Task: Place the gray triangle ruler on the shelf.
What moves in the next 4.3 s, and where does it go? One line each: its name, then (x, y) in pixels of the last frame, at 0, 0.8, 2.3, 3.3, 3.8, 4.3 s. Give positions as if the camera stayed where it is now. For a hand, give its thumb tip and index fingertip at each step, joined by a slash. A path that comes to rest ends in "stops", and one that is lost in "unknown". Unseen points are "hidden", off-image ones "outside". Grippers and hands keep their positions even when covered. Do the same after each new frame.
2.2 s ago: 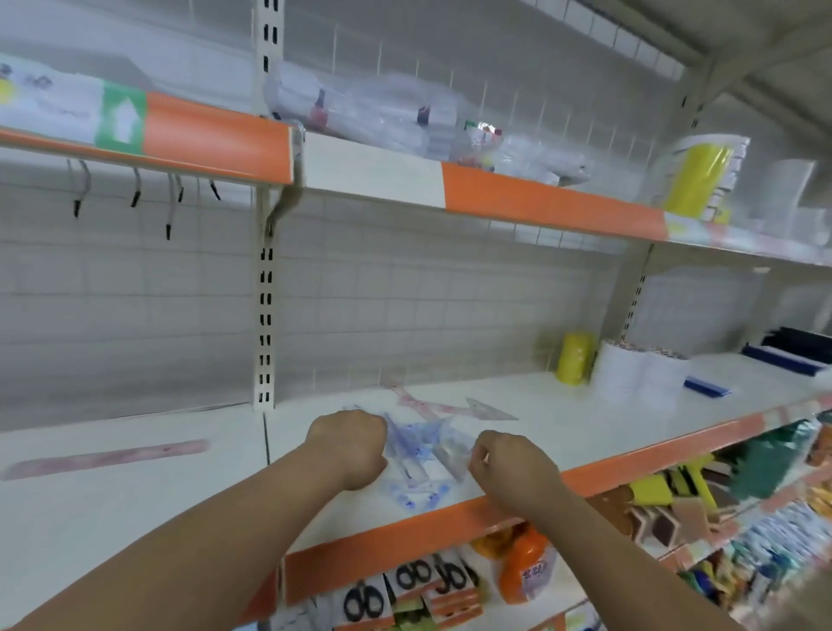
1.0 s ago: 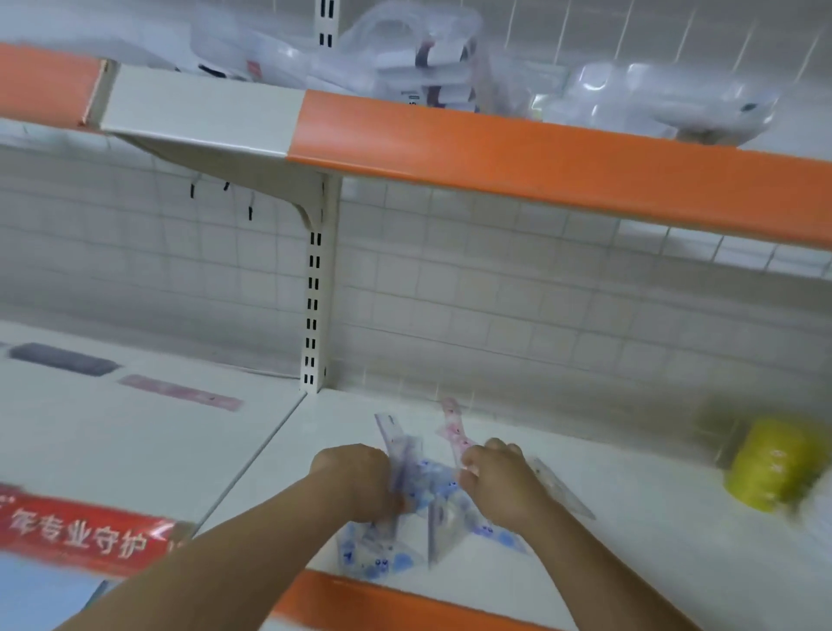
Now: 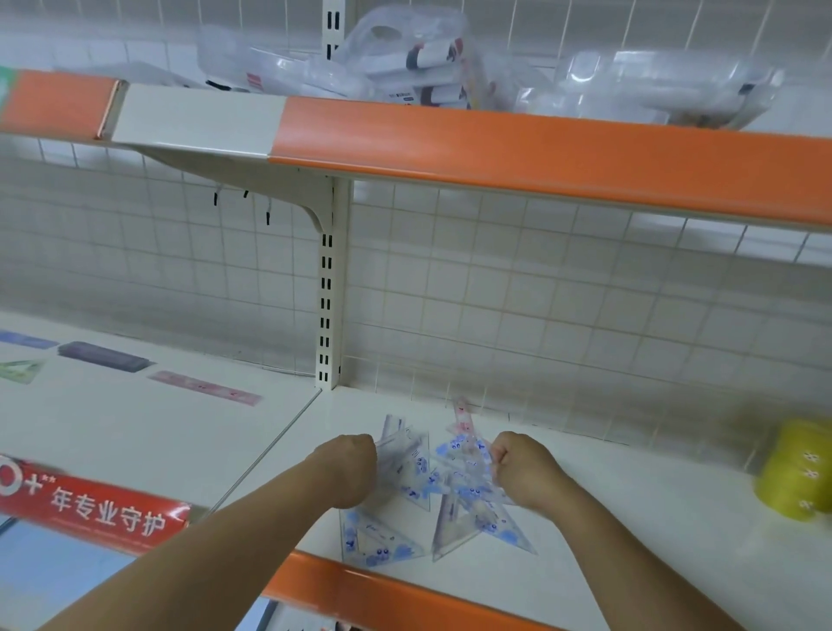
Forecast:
clear purple straight ruler: (391, 457) (396, 465) outside outside outside outside
blue patterned isosceles triangle ruler: (468, 457) (495, 464) outside outside outside outside
left hand: (352, 464)/(359, 457) (362, 462)/(358, 447) outside outside outside outside
right hand: (506, 469)/(500, 468) (504, 467)/(520, 464) (33, 425)/(114, 397) (33, 356)/(78, 358) outside/(49, 388) outside/(48, 404)

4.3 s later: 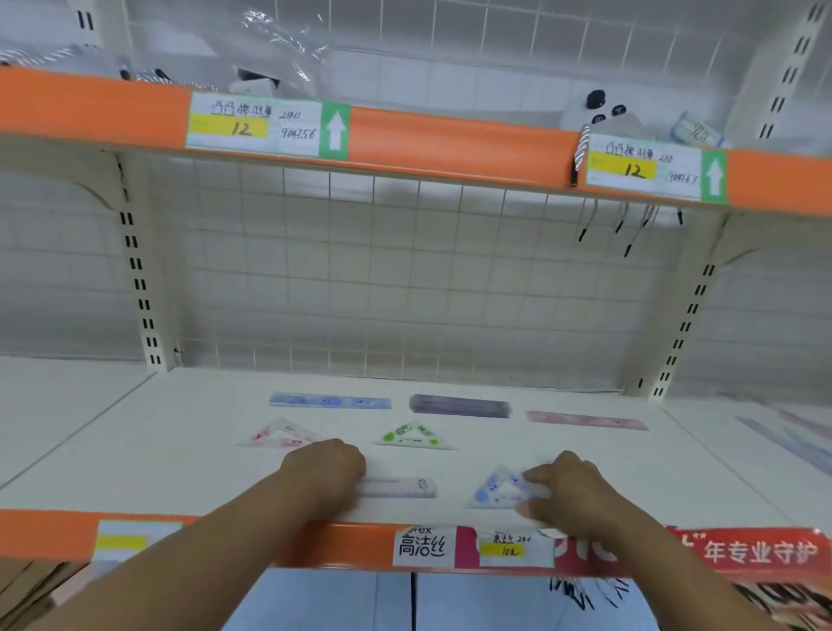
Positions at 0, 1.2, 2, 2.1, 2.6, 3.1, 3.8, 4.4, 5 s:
clear purple straight ruler: (386, 488) (373, 491) (374, 491) (373, 490) (373, 490) (371, 489) (380, 452) (420, 424) (449, 400)
blue patterned isosceles triangle ruler: (504, 489) (504, 479) (501, 443) (501, 442) (517, 445) stops
left hand: (345, 484)/(361, 467) (330, 508)/(296, 475) (327, 508)/(296, 480) (326, 508)/(296, 479) (326, 507)/(295, 479) (323, 508)/(294, 480) (340, 505)/(315, 466) (374, 504)/(346, 468) (390, 500)/(358, 471)
right hand: (512, 502)/(520, 466) (512, 476)/(511, 497) (523, 454)/(506, 459) (525, 452)/(509, 463) (426, 459)/(420, 449) (404, 491)/(404, 467) (410, 457)/(408, 432) (451, 423)/(443, 427) (467, 402)/(472, 399)

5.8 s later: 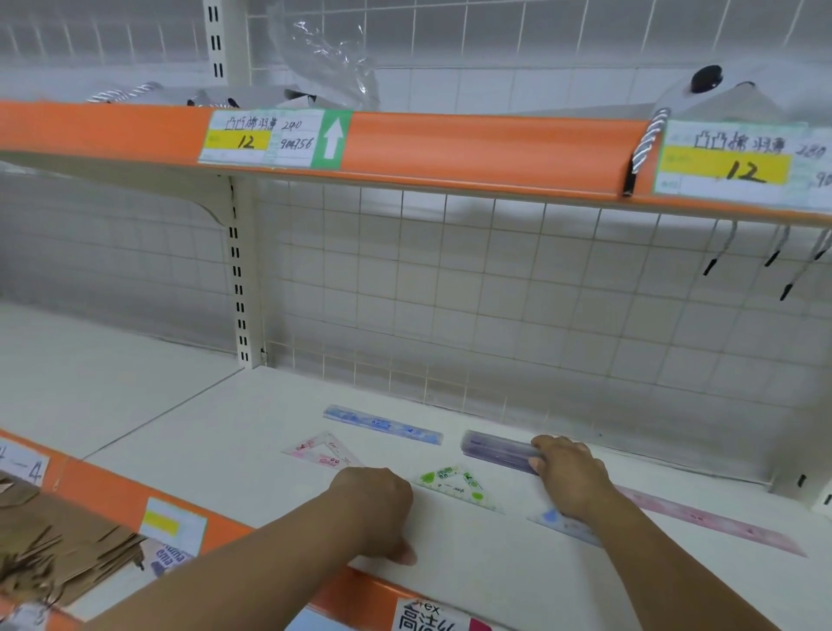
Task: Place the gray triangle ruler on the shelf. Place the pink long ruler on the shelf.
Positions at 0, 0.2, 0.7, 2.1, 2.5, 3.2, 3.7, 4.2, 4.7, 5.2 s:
left hand: (416, 549)/(386, 507) (418, 547)/(389, 504) (420, 553)/(390, 510) (443, 543)/(434, 533) (498, 620)/(478, 599) outside outside outside outside outside
right hand: (533, 450)/(530, 443) (533, 453)/(529, 451) (530, 460)/(530, 437) (573, 562)/(608, 608) outside outside unknown

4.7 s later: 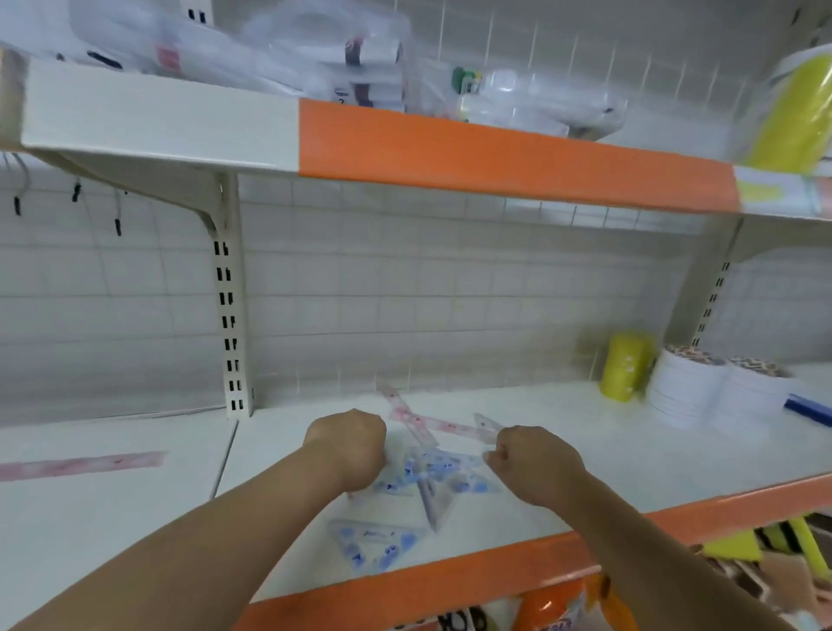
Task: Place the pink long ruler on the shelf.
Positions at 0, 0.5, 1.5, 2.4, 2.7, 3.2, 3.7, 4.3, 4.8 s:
blue patterned long triangle ruler: (439, 464) (439, 464) (430, 458) (461, 442) (468, 443) (478, 435) (480, 428) (426, 455) (292, 499)
blue patterned long triangle ruler: (395, 475) (395, 475) (370, 487) (379, 500) (378, 514) (399, 475) (401, 443) (347, 468) (187, 537)
left hand: (374, 444)/(365, 444) (350, 446)/(345, 442) (374, 456)/(356, 446) (401, 466)/(376, 452) (386, 480)/(381, 472) (394, 426)/(399, 435) (406, 427)/(399, 423) (345, 469)/(341, 436) (164, 546)/(166, 494)
right hand: (488, 443)/(499, 451) (477, 424)/(490, 431) (434, 458)/(450, 451) (469, 448)/(471, 437) (480, 449)/(478, 437) (499, 439)/(482, 431) (476, 448)/(473, 408) (429, 473)/(413, 421) (292, 529)/(288, 453)

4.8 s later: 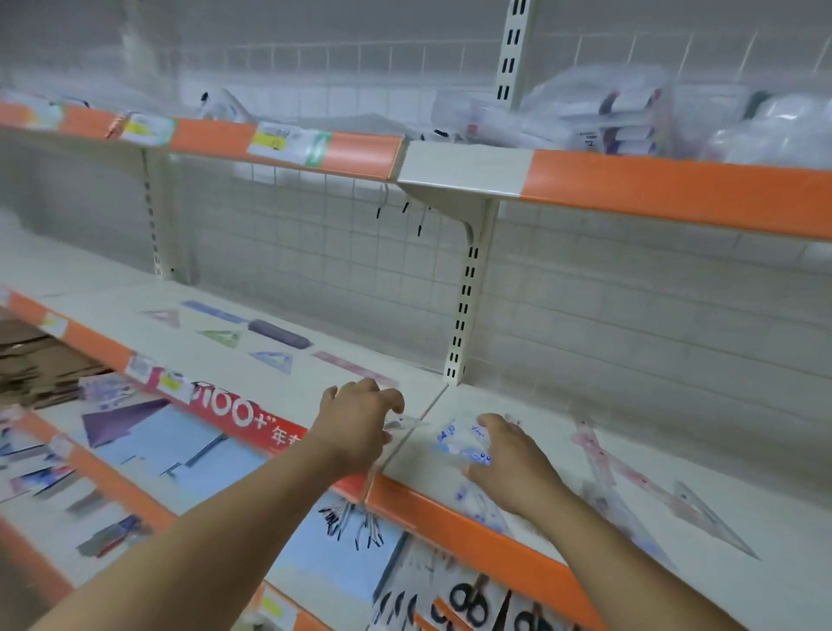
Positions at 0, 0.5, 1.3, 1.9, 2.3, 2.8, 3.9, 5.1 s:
blue patterned long triangle ruler: (464, 440) (288, 408) (198, 334) (192, 334) (198, 350) (209, 357) (212, 362) (199, 360)
blue patterned long triangle ruler: (399, 427) (222, 396) (150, 326) (160, 325) (168, 341) (181, 346) (159, 341) (159, 341)
left hand: (387, 424)/(397, 396) (200, 397)/(221, 373) (134, 328)/(154, 310) (147, 324)/(169, 312) (159, 341)/(181, 332) (171, 353)/(196, 343) (131, 333)/(135, 334) (131, 334)/(131, 334)
right hand: (458, 462)/(472, 412) (290, 433)/(319, 383) (199, 351)/(229, 321) (190, 347)/(223, 323) (189, 358)/(229, 345) (202, 362)/(228, 366) (213, 362)/(242, 361) (212, 373)/(200, 365)

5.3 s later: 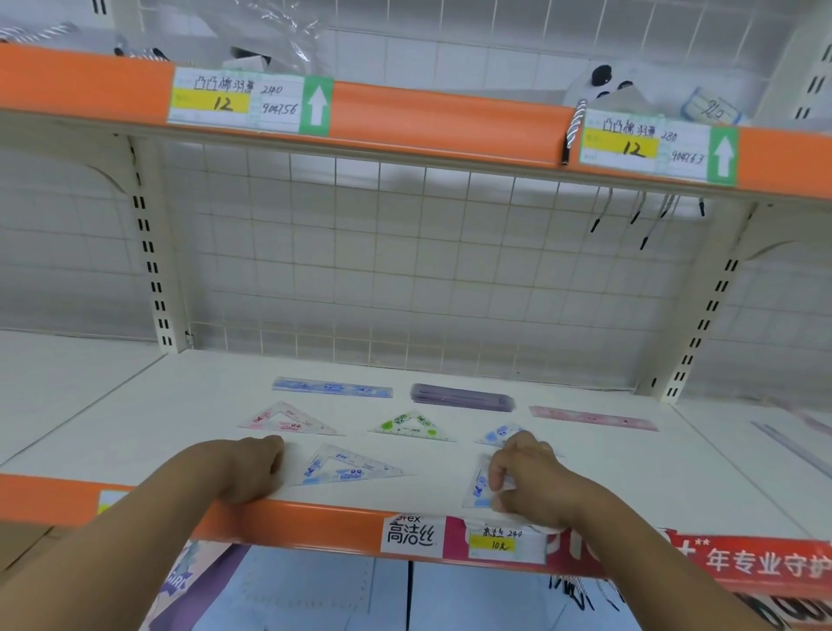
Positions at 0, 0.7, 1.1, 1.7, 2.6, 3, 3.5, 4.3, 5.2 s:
blue patterned long triangle ruler: (482, 484) (517, 469) (533, 466) (598, 449) (601, 451) (624, 450) stops
blue patterned long triangle ruler: (342, 467) (342, 467) (342, 467) (342, 467) (342, 467) (342, 467) (342, 467) (329, 466) (378, 454)
left hand: (277, 471)/(270, 470) (296, 448)/(293, 452) (394, 438)/(395, 441) (472, 452)/(459, 442) (490, 508)/(472, 489) (449, 490)/(431, 479) (257, 473)/(262, 476) (261, 474)/(273, 475) (336, 464)/(335, 460)
right hand: (486, 497)/(489, 489) (511, 485)/(513, 432) (528, 478)/(522, 432) (602, 457)/(586, 430) (612, 450)/(586, 427) (530, 436)/(519, 423) (388, 459)/(386, 448) (345, 469)/(350, 455) (397, 458)/(386, 440)

